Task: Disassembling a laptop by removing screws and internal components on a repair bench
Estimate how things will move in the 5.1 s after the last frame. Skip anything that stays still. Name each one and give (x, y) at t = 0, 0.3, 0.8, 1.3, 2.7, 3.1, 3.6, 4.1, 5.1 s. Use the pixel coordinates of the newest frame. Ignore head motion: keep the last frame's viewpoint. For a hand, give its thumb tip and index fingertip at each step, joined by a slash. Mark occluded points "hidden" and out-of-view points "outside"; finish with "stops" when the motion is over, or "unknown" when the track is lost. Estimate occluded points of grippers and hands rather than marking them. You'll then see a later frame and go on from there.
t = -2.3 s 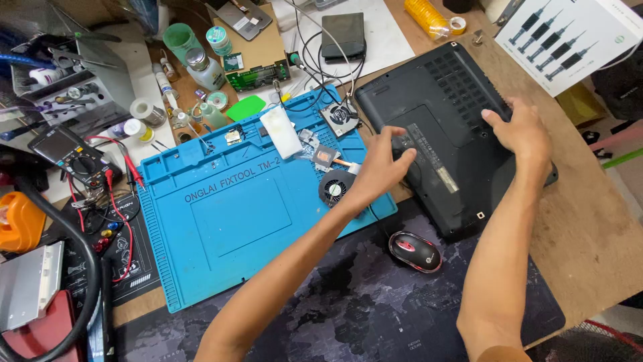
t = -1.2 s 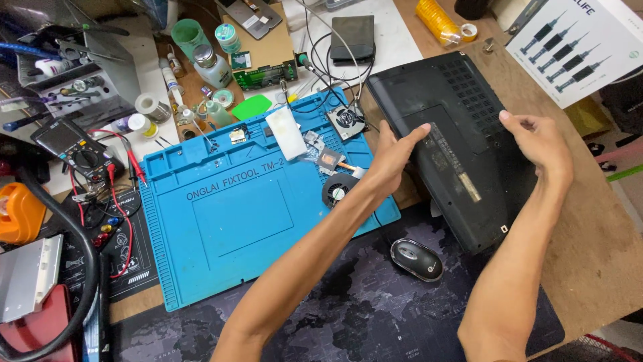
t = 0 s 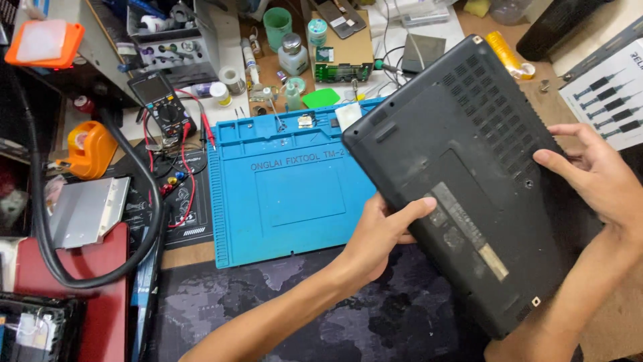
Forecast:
black laptop: (474, 186) (378, 215) (295, 226) (291, 223) (274, 229) (275, 229) (274, 229) (281, 232) (282, 236)
left hand: (430, 202)/(428, 189) (332, 239)/(338, 232) (256, 256)/(259, 249) (246, 252)/(251, 252) (231, 260)/(234, 272) (233, 260)/(228, 275) (229, 258)/(220, 289) (205, 155)/(220, 174) (221, 130)/(230, 148)
right hand: (540, 155)/(544, 130) (422, 169)/(423, 159) (317, 177)/(331, 161) (321, 169)/(328, 164) (312, 183)/(321, 171) (313, 181)/(322, 172) (295, 182)/(298, 158) (275, 174)/(270, 154) (211, 121)/(201, 113)

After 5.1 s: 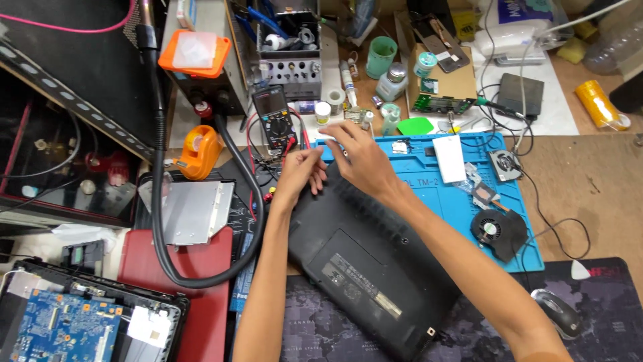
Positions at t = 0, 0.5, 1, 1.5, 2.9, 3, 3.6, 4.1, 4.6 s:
blue-capped precision screwdriver: hidden (265, 84) (275, 92) (387, 139) (434, 232) (434, 236) (439, 237) (435, 241) (432, 243)
left hand: (323, 149)/(327, 166) (312, 155)/(322, 162) (309, 154)/(319, 161) (319, 148)/(321, 171) (385, 253)/(389, 238) (390, 254)/(393, 242) (392, 251)/(397, 243) (394, 254)/(398, 251) (397, 253)/(396, 252)
right hand: (327, 141)/(320, 133) (272, 108)/(256, 87) (283, 118)/(263, 94) (385, 138)/(408, 105) (432, 231)/(456, 217) (427, 235)/(454, 224) (425, 239)/(457, 230) (421, 242)/(452, 235) (424, 249)/(437, 245)

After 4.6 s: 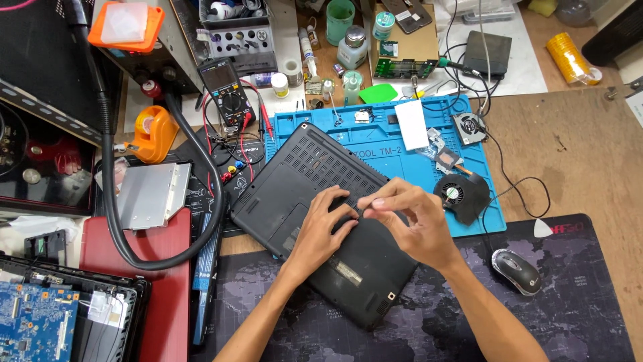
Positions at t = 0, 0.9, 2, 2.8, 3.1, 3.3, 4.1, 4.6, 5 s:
blue-capped precision screwdriver: (370, 205) (369, 215) (372, 209) (371, 217) (367, 218) (371, 214) (370, 205) (414, 186) (395, 168)
left hand: (356, 221)/(355, 220) (356, 223)/(355, 219) (356, 223)/(355, 219) (357, 222)/(356, 220) (356, 222)/(355, 219) (356, 222)/(357, 220) (357, 222)/(356, 219) (346, 216)/(345, 218) (280, 232)/(286, 232)
right hand: (365, 213)/(373, 207) (367, 225)/(376, 222) (371, 217)/(380, 210) (368, 222)/(383, 215) (368, 223)/(382, 219) (366, 226)/(378, 214) (374, 213)/(380, 200) (419, 186)/(425, 166) (377, 174)/(383, 162)

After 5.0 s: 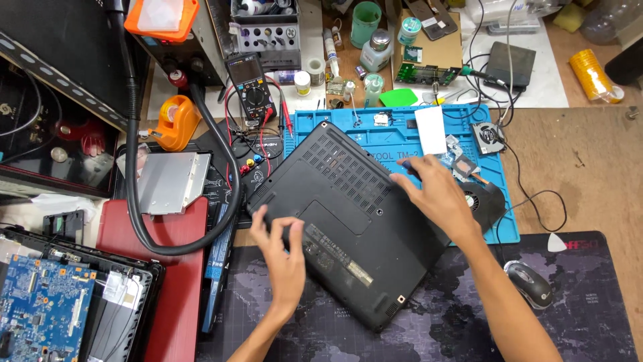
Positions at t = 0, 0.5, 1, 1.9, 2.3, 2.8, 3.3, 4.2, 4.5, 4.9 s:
black laptop: (347, 224) (346, 224) (362, 244) stops
blue-capped precision screwdriver: (413, 171) (402, 173) (415, 185) (405, 190) stops
left hand: (296, 225)/(301, 227) (260, 227)/(268, 229) (280, 249)/(287, 256) (302, 139)/(302, 151) (312, 134)/(311, 133) (314, 136)/(311, 138) (291, 129)/(300, 126) (299, 130)/(297, 128) (304, 137)/(298, 132) (302, 137)/(298, 132)
right hand: (395, 176)/(400, 164) (376, 178)/(408, 185) (389, 191)/(423, 202) (369, 184)/(372, 179) stops

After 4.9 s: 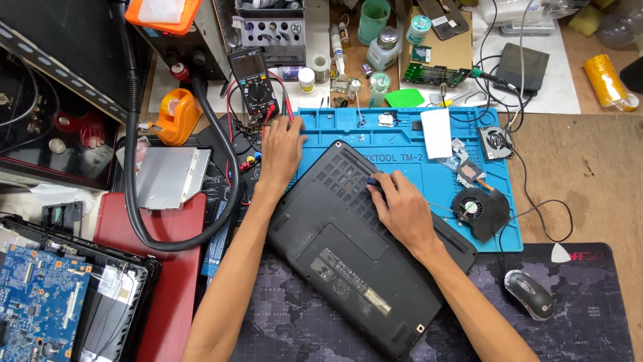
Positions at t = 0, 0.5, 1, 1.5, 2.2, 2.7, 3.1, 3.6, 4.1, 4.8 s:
blue-capped precision screwdriver: (406, 196) (408, 195) (407, 197) (399, 196) (415, 267) (418, 269) (413, 266) (412, 271) (412, 272) (414, 263)
left hand: (305, 137)/(300, 131) (305, 133)/(302, 131) (295, 138)/(303, 132) (307, 183)/(320, 179) (370, 239)/(379, 229) (366, 242)/(380, 230) (366, 245)/(379, 232) stops
right hand: (371, 188)/(374, 182) (371, 187)/(374, 182) (374, 186)/(374, 181) (369, 188)/(369, 179) (386, 270)/(377, 260) (387, 264)/(386, 269) (379, 266)/(384, 270) (381, 269)/(384, 272) (380, 268)/(383, 272) (386, 258)/(387, 263)

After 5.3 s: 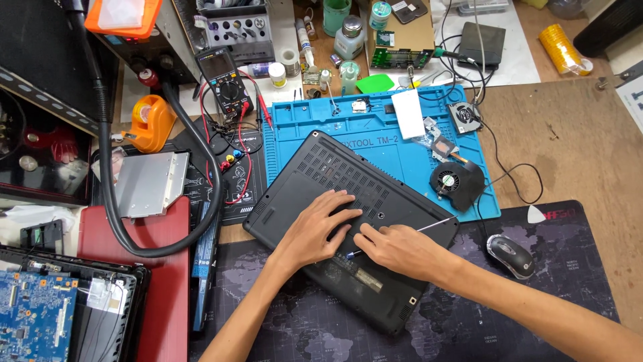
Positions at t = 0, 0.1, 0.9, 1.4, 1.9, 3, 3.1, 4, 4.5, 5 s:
blue-capped precision screwdriver: (398, 237) (395, 235) (340, 119) (307, 76) (206, 19) hidden hidden hidden hidden hidden
thin metal pry tool: hidden hidden hidden hidden hidden hidden hidden (321, 146) (368, 214) (416, 191)
left hand: (348, 225)/(361, 213) (348, 225)/(360, 212) (286, 159)/(298, 153) (274, 138)/(282, 130) (268, 137)/(277, 131) (272, 140)/(279, 132) (271, 140)/(279, 131) (287, 140)/(298, 139) (362, 206)/(363, 200) (310, 184)/(289, 161)
right hand: (370, 239)/(372, 243) (370, 242)/(369, 239) (344, 132)/(345, 120) (305, 90)/(304, 69) (206, 26)/(204, 15) (232, 35)/(232, 33) (231, 29)/(231, 29) (352, 159)/(360, 153) (379, 224)/(380, 219) (402, 199)/(413, 194)

